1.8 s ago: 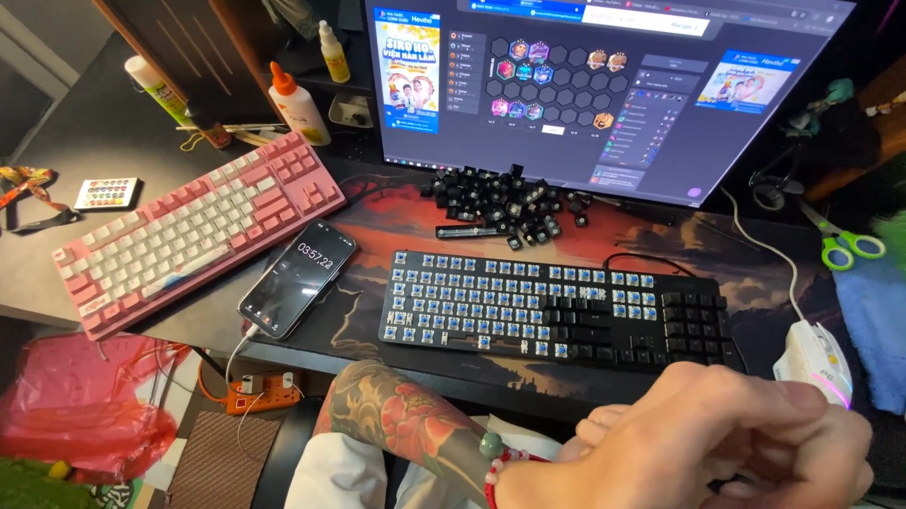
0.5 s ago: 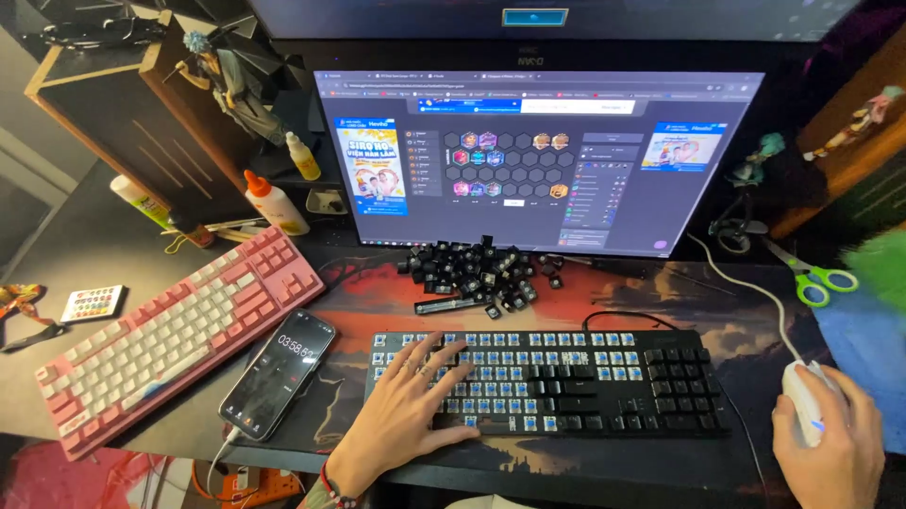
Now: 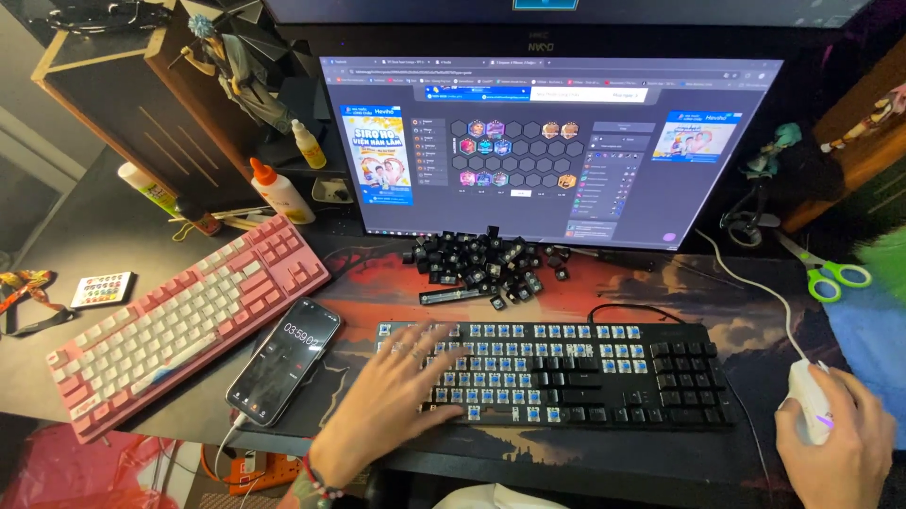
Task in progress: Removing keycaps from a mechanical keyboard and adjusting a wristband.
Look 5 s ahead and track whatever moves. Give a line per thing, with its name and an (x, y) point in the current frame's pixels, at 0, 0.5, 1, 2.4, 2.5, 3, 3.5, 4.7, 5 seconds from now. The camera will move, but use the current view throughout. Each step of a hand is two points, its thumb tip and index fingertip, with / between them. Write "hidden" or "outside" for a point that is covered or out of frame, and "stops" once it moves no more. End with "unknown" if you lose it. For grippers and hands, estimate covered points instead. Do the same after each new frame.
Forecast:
white wired computer mouse: (811, 399) (806, 402) (814, 401) (794, 406) (793, 405) (809, 402) (810, 403) (801, 400) (799, 400)
left hand: (465, 411)/(464, 346) (430, 381)/(428, 329) (411, 365)/(417, 330) (376, 351)/(391, 326) (369, 350)/(392, 325) (368, 351)/(396, 324) (376, 347)/(396, 324) (365, 351)/(394, 330) (364, 352)/(393, 328)
right hand: (800, 405)/(813, 370) (797, 406)/(802, 369) (807, 404)/(816, 373) (785, 409)/(788, 374) (785, 408)/(788, 374) (801, 400)/(807, 371) (801, 404)/(816, 368) (794, 400)/(802, 368) (794, 401)/(800, 367)

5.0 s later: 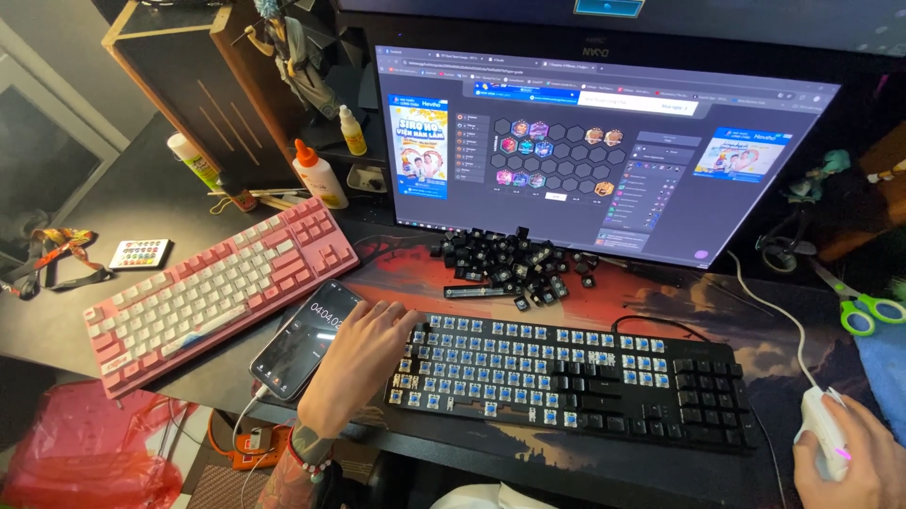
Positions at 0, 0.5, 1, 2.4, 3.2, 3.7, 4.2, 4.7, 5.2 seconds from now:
right hand: (817, 431)/(826, 397) (815, 430)/(825, 397) (814, 431)/(826, 397) (823, 431)/(841, 399) (825, 437)/(837, 400) (816, 431)/(831, 397) (818, 434)/(834, 397) (817, 446)/(818, 405) (813, 450)/(812, 404)

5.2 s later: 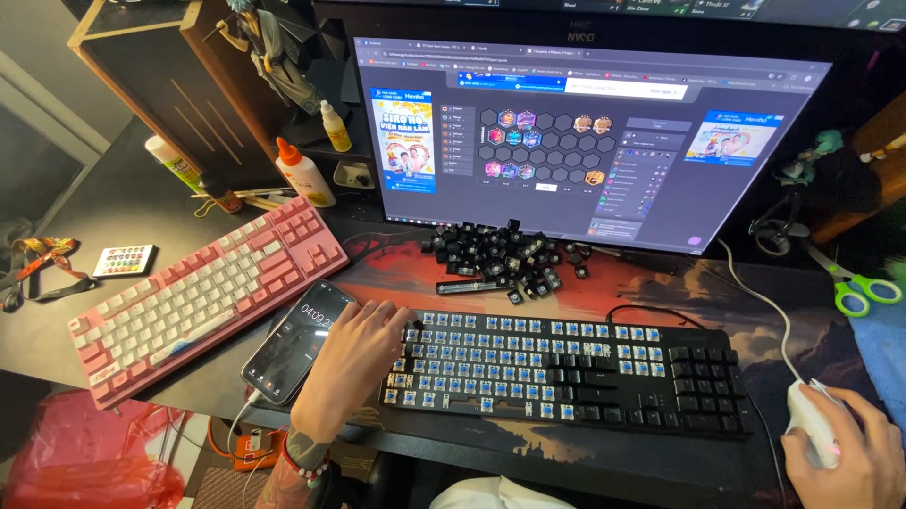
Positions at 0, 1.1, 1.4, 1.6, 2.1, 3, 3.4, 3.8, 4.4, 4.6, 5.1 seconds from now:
right hand: (809, 433)/(807, 388) (805, 407)/(828, 378) (802, 407)/(820, 377) (797, 411)/(811, 379) (795, 410)/(808, 380) (808, 403)/(825, 379) (805, 403)/(820, 377) (802, 406)/(822, 376) (794, 419)/(809, 379) (797, 425)/(808, 380) (807, 431)/(805, 392)

